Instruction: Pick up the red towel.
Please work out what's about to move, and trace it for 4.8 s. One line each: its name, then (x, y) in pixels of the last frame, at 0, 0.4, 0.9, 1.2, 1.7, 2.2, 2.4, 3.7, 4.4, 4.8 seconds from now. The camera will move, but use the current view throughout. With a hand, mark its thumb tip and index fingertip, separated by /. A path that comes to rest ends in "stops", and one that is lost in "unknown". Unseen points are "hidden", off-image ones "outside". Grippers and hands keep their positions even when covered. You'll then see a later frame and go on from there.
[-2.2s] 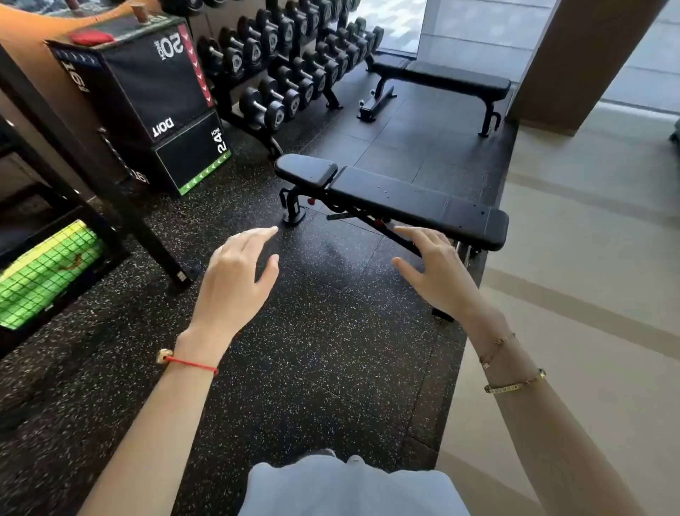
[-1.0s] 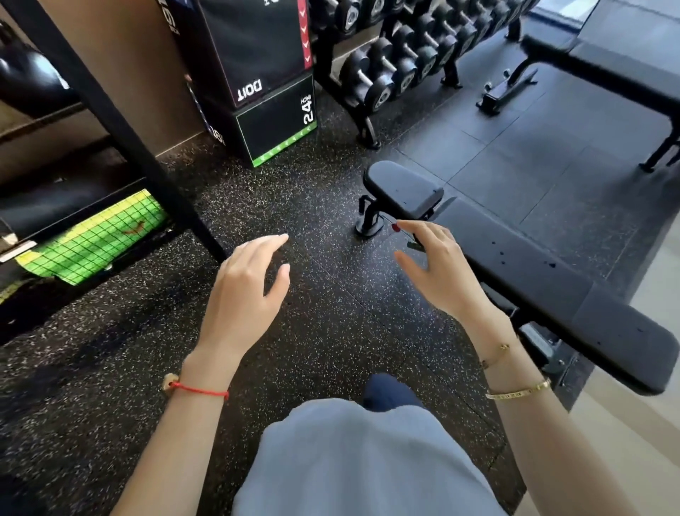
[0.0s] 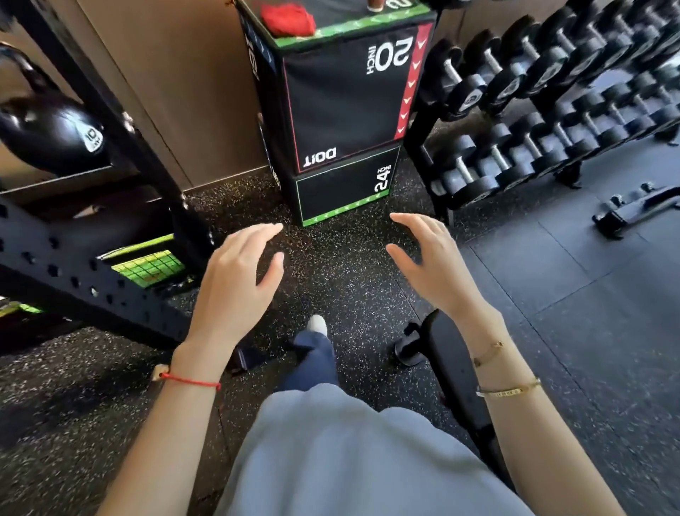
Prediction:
red towel: (288, 20) (288, 20) (288, 20) (288, 20) (288, 20) (286, 19) (285, 22) (304, 10) (342, 9) (349, 37)
left hand: (275, 254)/(277, 225) (274, 121)/(277, 102) (279, 45)/(281, 32) (287, 21)/(287, 10) (281, 13)/(278, 5) (275, 31)/(271, 26) (275, 38)/(271, 33) (283, 20)/(280, 10) (312, 13)/(316, 4) (319, 30)/(328, 22)
right hand: (390, 245)/(393, 214) (350, 120)/(352, 101) (334, 52)/(336, 40) (336, 25)/(336, 15) (321, 3)/outside (292, 13)/(306, 9) (290, 16)/(303, 13) outside outside (358, 30)/(368, 23)

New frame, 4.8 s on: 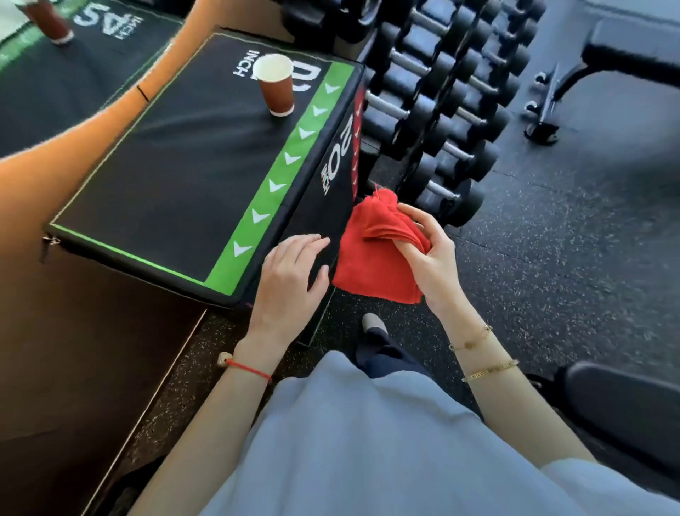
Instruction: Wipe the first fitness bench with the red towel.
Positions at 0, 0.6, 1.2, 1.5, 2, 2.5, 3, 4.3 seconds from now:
red towel: (379, 250) (538, 405) outside outside outside outside (661, 460) (666, 442)
left hand: (323, 268)/(324, 242) (480, 371)/(501, 350) outside outside outside (675, 462)/outside (603, 431)/(610, 423) (598, 429)/(602, 421)
right hand: (394, 236)/(398, 212) (593, 401)/(589, 383) outside outside outside outside outside (643, 440)/(655, 418)

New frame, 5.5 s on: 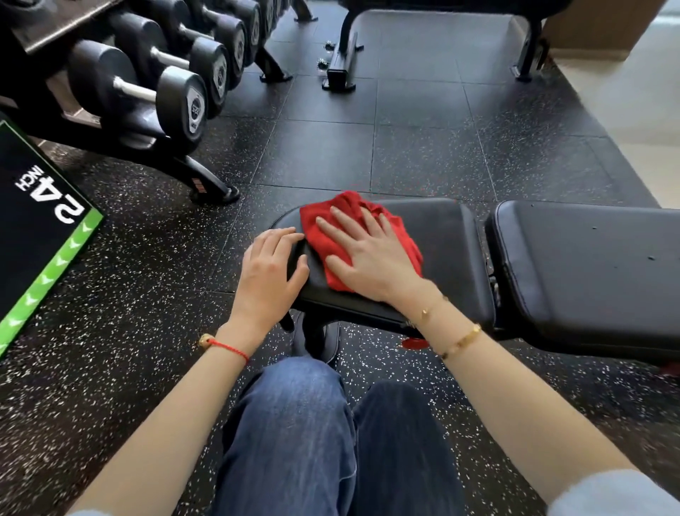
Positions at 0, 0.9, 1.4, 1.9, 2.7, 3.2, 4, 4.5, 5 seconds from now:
red towel: (358, 239) (381, 214) (425, 217) (440, 248) (436, 222) (447, 213) (415, 237) (422, 232) (424, 227)
left hand: (300, 259)/(297, 239) (296, 267)/(288, 245) (293, 267)/(287, 247) (325, 252)/(325, 237) stops
right hand: (329, 256)/(321, 218) (349, 220)/(346, 190) (397, 221)/(396, 191) (418, 258)/(411, 224) (403, 227)/(401, 196) (424, 215)/(424, 187) (381, 249)/(380, 211) (400, 249)/(423, 204) (386, 242)/(395, 198)

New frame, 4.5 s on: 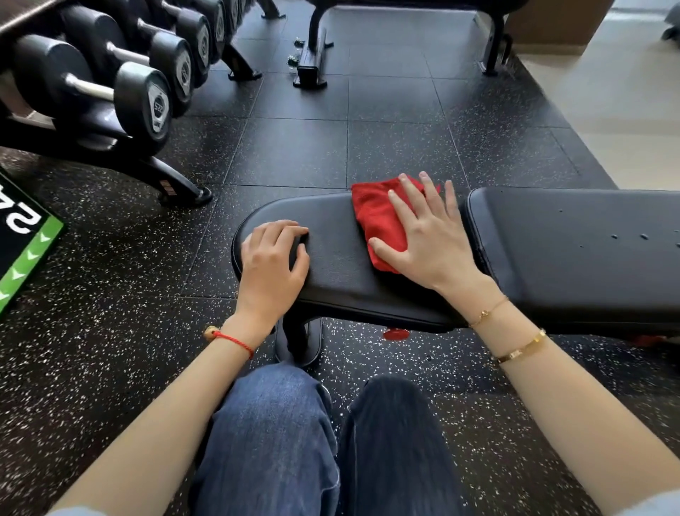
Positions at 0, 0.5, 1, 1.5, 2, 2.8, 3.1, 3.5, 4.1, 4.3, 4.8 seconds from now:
red towel: (395, 221) (398, 216) (399, 211) (371, 214) (384, 229) (515, 236) (528, 254) (534, 239) (564, 235) (586, 248) (589, 252)
left hand: (299, 247)/(302, 234) (298, 247)/(301, 235) (288, 257)/(291, 238) (252, 271)/(255, 253) (250, 274)/(252, 255) (373, 262)/(385, 238) (451, 261)/(462, 240) (482, 257)/(482, 236) (477, 255)/(476, 229) (471, 257)/(472, 231) (465, 252)/(451, 236)
right hand: (375, 239)/(395, 193) (361, 234)/(367, 189) (372, 212)/(370, 183) (345, 219)/(343, 187) (360, 235)/(355, 201) (488, 241)/(490, 207) (504, 263)/(501, 228) (499, 244)/(499, 212) (528, 240)/(525, 207) (561, 255)/(553, 221) (562, 264)/(547, 231)

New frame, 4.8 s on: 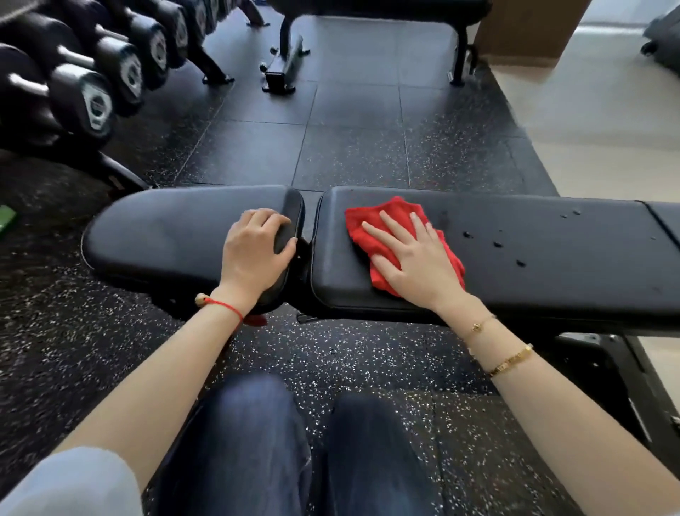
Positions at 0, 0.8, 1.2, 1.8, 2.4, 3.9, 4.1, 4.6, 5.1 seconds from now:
red towel: (399, 244) (417, 216) (394, 235) (399, 233) (415, 235) (389, 243) (408, 266) (401, 245) (386, 229)
left hand: (291, 241)/(283, 226) (314, 251)/(309, 234) (318, 258)/(320, 240) stops
right hand: (374, 254)/(365, 223) (389, 222)/(385, 194) (371, 246)/(361, 216) (382, 245)/(368, 216) (395, 245)/(383, 215) (362, 257)/(351, 224) (387, 280)/(373, 246) (380, 260)/(365, 227) (360, 240)/(352, 208)

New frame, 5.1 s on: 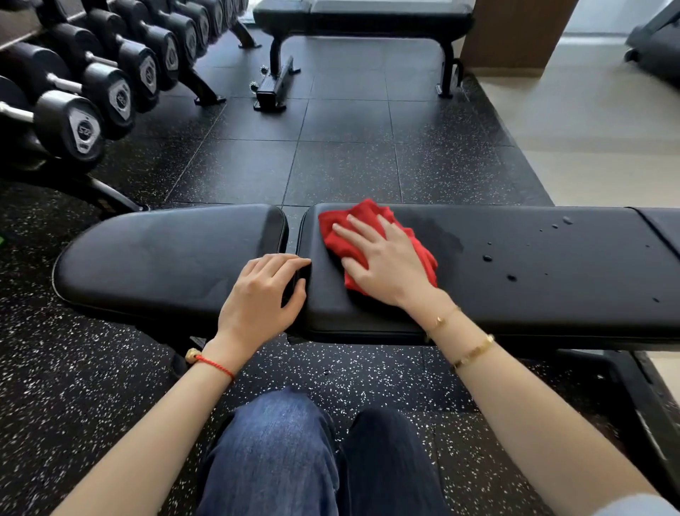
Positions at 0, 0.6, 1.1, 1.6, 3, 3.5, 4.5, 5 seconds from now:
red towel: (372, 245) (359, 250) (394, 233) (421, 232) (438, 275) (447, 255) (499, 250) (510, 265)
left hand: (297, 280)/(304, 263) (296, 280)/(302, 262) (297, 280)/(303, 264) (298, 279)/(304, 262) (366, 290)/(365, 272) (366, 292)/(365, 274) (398, 281)/(397, 268) (407, 283)/(402, 271)
right hand: (345, 258)/(337, 224) (335, 264)/(322, 232) (366, 242)/(358, 212) (391, 238)/(387, 209) (416, 289)/(402, 252) (420, 266)/(409, 232) (470, 248)/(472, 220) (488, 273)/(481, 239)

